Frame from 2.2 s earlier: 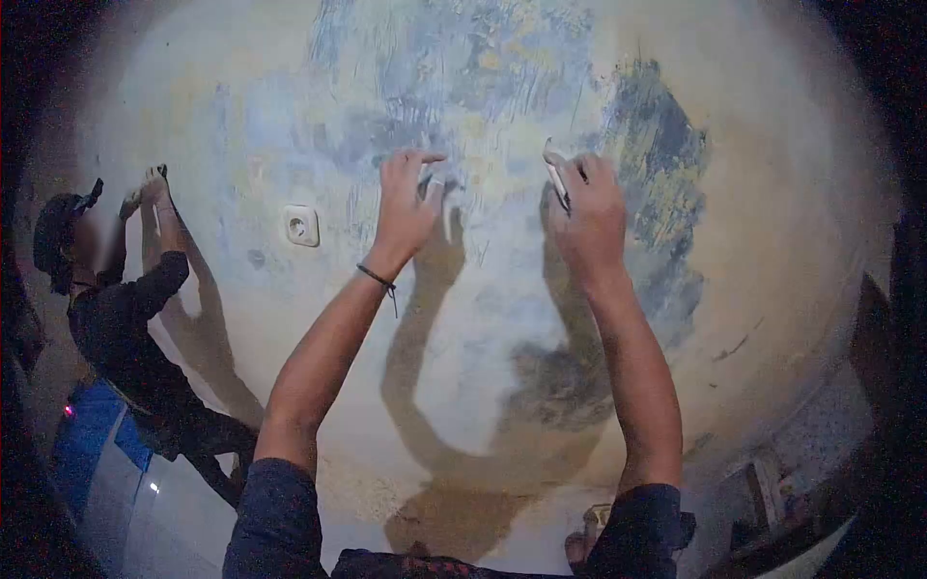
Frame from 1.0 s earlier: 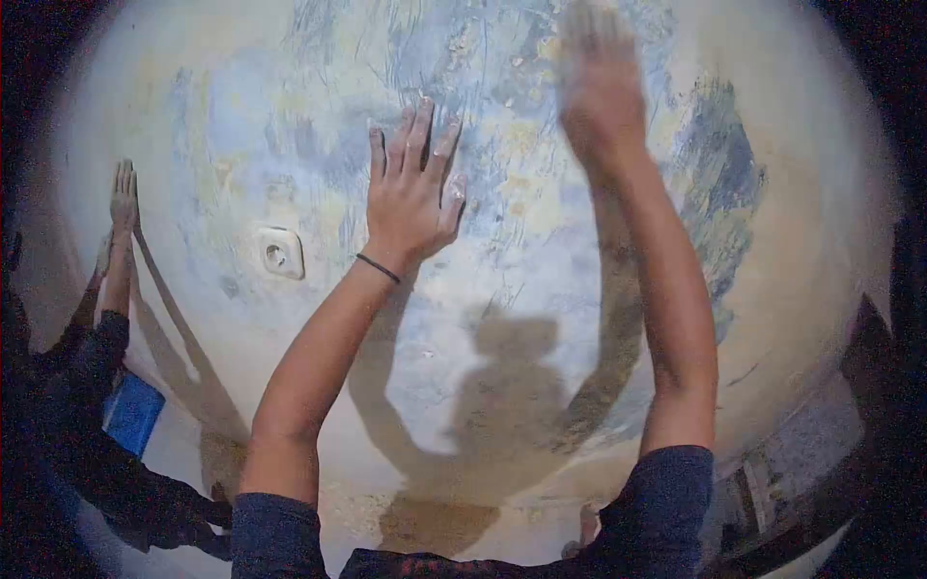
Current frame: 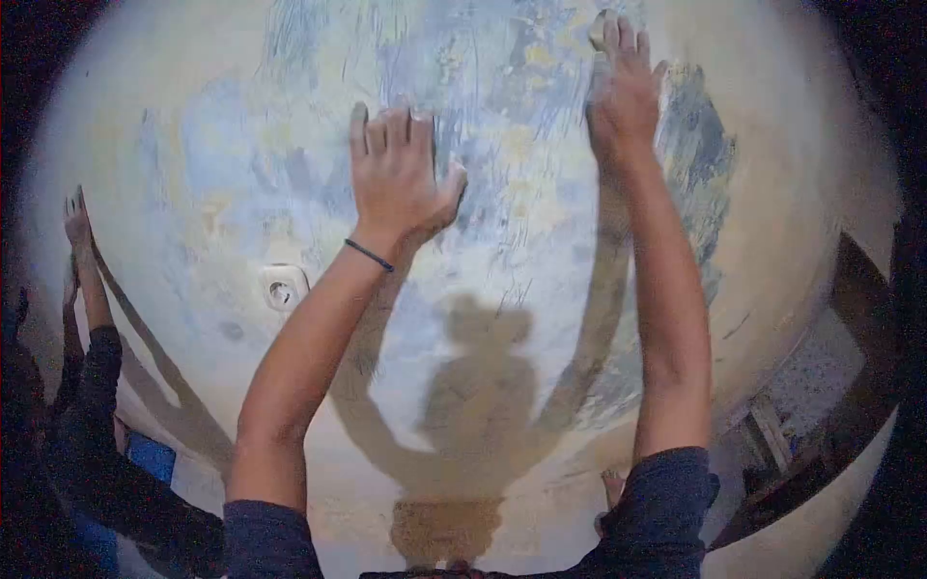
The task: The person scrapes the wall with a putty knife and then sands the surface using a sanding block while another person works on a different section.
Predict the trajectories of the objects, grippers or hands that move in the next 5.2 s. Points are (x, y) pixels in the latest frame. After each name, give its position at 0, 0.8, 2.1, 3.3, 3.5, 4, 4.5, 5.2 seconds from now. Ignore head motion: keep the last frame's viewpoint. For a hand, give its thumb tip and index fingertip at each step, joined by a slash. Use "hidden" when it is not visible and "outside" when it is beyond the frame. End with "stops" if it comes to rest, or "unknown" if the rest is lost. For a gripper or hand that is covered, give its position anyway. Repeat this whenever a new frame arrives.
pale yellow sanding pad: (611, 35) (445, 57) outside outside (520, 35) (639, 23) (499, 24) (627, 81)
left hand: (449, 164)/(418, 93) (406, 128)/(376, 69) (415, 138)/(384, 69) (435, 69)/(384, 4) (432, 66)/(385, 3) (415, 70)/(387, 4) (417, 66)/(393, 3) (430, 71)/(410, 10)
right hand: (590, 74)/(584, 30) (464, 88)/(440, 46) (471, 25)/outside (553, 26)/outside (533, 57)/(522, 13) (612, 56)/(605, 22) (521, 53)/(515, 15) (640, 111)/(642, 71)

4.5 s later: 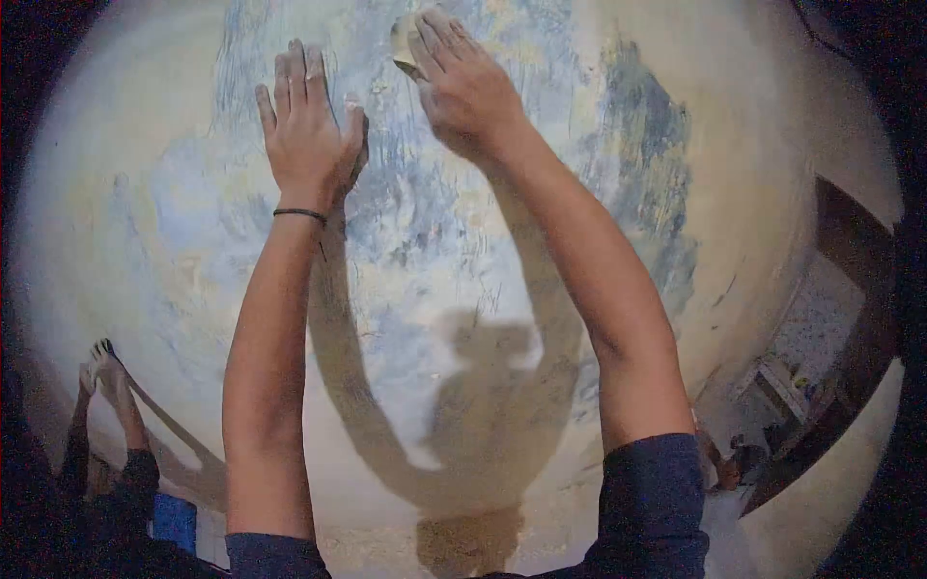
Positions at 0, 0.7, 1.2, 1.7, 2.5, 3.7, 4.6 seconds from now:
pale yellow sanding pad: (419, 43) (560, 71) (583, 42) (593, 77) (583, 77) (581, 63) (611, 42)
left hand: (350, 101)/(316, 45) (362, 103)/(332, 49) (472, 128)/(451, 64) (480, 139)/(465, 80) (486, 163)/(476, 109) (534, 153)/(528, 94) (526, 163)/(524, 107)
right hand: (445, 67)/(432, 31) (578, 98)/(573, 58) (584, 76)/(581, 36) (605, 102)/(598, 63) (593, 105)/(592, 71) (589, 87)/(586, 52) (607, 72)/(614, 41)

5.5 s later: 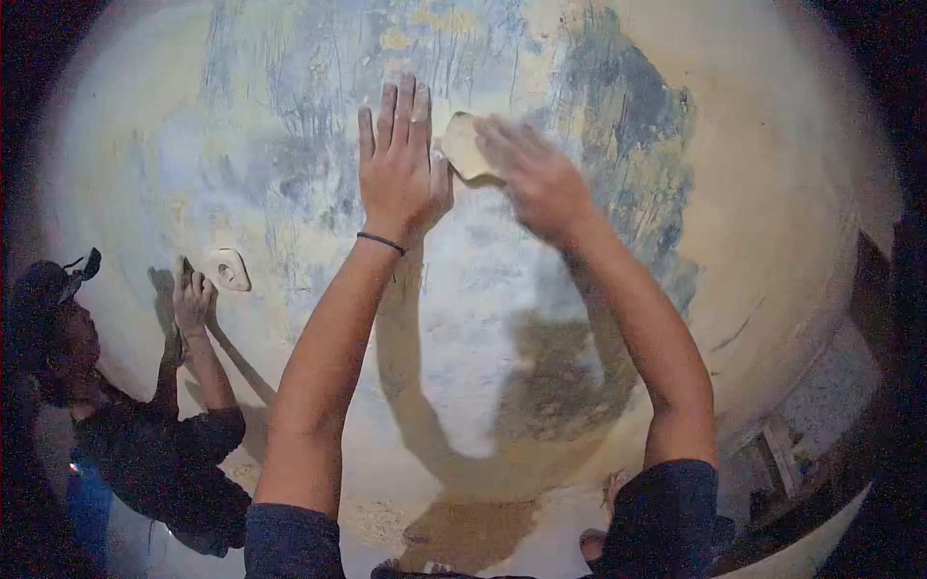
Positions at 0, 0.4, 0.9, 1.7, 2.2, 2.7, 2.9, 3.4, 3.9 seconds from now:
pale yellow sanding pad: (472, 146) (442, 260) (477, 331) (489, 65) (555, 161) (562, 216) (427, 178) (426, 149) (518, 224)
left hand: (440, 149)/(424, 86) (404, 271)/(393, 227) (472, 343)/(476, 338) (546, 135)/(548, 90) (548, 181)/(541, 135) (543, 227)/(553, 179) (472, 191)/(452, 149) (475, 181)/(452, 141) (509, 243)/(515, 199)
right hand: (517, 163)/(497, 124) (465, 289)/(455, 255) (500, 323)/(487, 310) (623, 184)/(660, 149) (650, 189)/(668, 152) stops

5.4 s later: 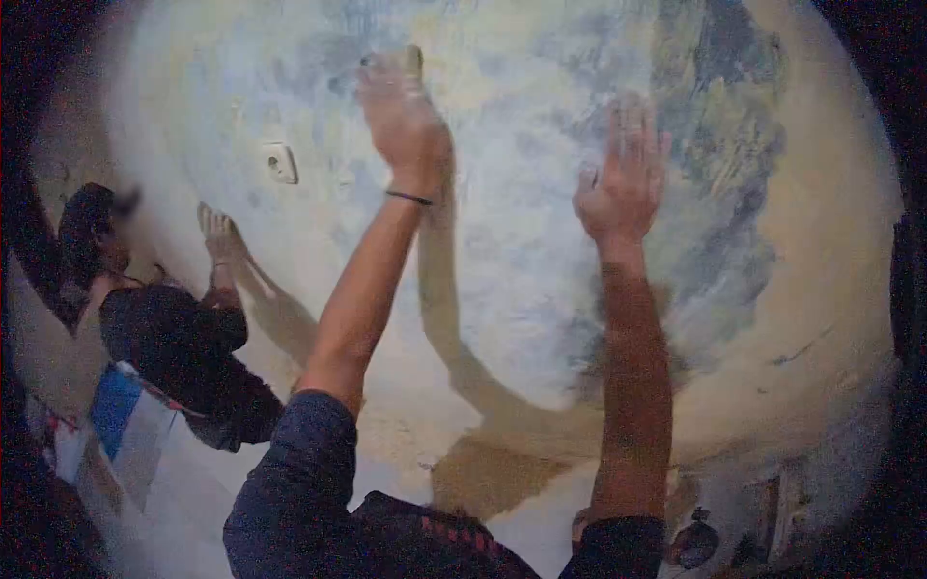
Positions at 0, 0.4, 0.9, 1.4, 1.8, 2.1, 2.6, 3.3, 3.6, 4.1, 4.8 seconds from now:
pale yellow sanding pad: (394, 68) (378, 75) (495, 89) outside outside outside outside outside outside outside outside
left hand: (448, 106)/(435, 67) (417, 115)/(420, 82) (471, 109)/(489, 70) outside (354, 18)/outside outside outside outside outside outside outside
right hand: (590, 160)/(614, 98) (590, 164)/(614, 102) (590, 164)/(612, 101) (594, 167)/(616, 105) (593, 167)/(614, 105) (596, 169)/(614, 107) (593, 169)/(613, 109) (591, 169)/(612, 111) (586, 172)/(613, 112) (587, 180)/(606, 119) (508, 102)/(514, 28)

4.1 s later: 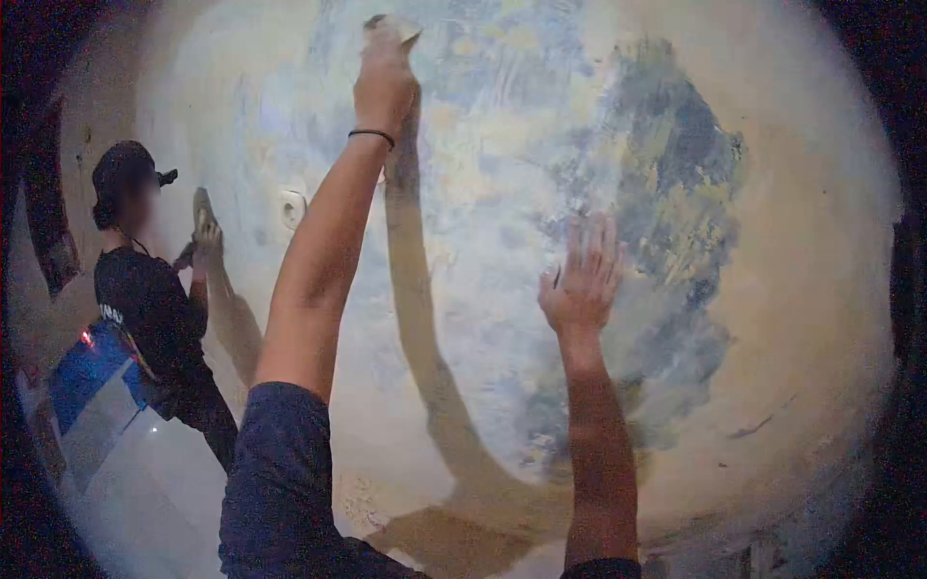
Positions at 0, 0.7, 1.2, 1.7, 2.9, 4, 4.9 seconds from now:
pale yellow sanding pad: (390, 35) (437, 2) (379, 41) (461, 119) (483, 242) (505, 117) (413, 218)
left hand: (411, 56)/(411, 35) (449, 25)/outside (396, 66)/(395, 34) (455, 156)/(464, 115) (411, 188)/(423, 163) (385, 129)/(387, 93) (370, 137)/(371, 100)
right hand: (556, 267)/(577, 217) (499, 196)/(513, 136) (505, 150)/(522, 94) (506, 134)/(527, 85) (467, 238)/(489, 212) (484, 154)/(476, 114) (430, 221)/(410, 195)

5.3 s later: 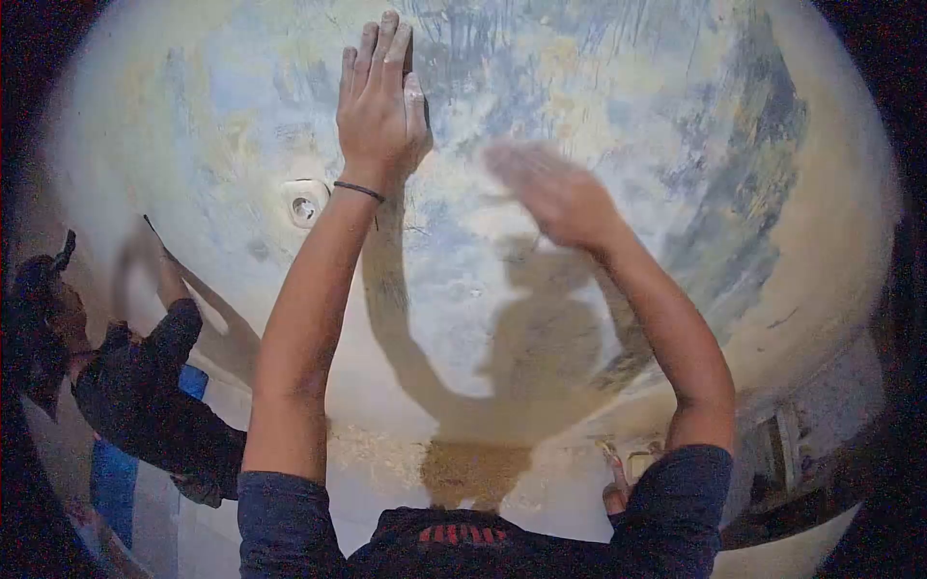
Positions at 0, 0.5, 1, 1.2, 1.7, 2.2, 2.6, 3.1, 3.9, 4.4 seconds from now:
pale yellow sanding pad: (507, 166) (591, 124) (504, 132) (502, 70) (406, 36) outside outside (332, 45) (285, 52) (365, 5)
left hand: (410, 76)/(412, 22) (406, 87)/(410, 28) (390, 116)/(389, 59) (378, 128)/(362, 78) (368, 138)/(364, 110) (290, 73)/(265, 34) (290, 79)/(264, 35) (265, 96)/(251, 55) (250, 121)/(229, 83) (258, 120)/(237, 80)
right hand: (533, 178)/(503, 143) (573, 173)/(564, 129) (522, 164)/(499, 127) (509, 114)/(484, 66) (431, 59)/(402, 21) outside (364, 23)/outside (356, 52)/(330, 25) (307, 58)/(287, 32) (368, 41)/(352, 4)

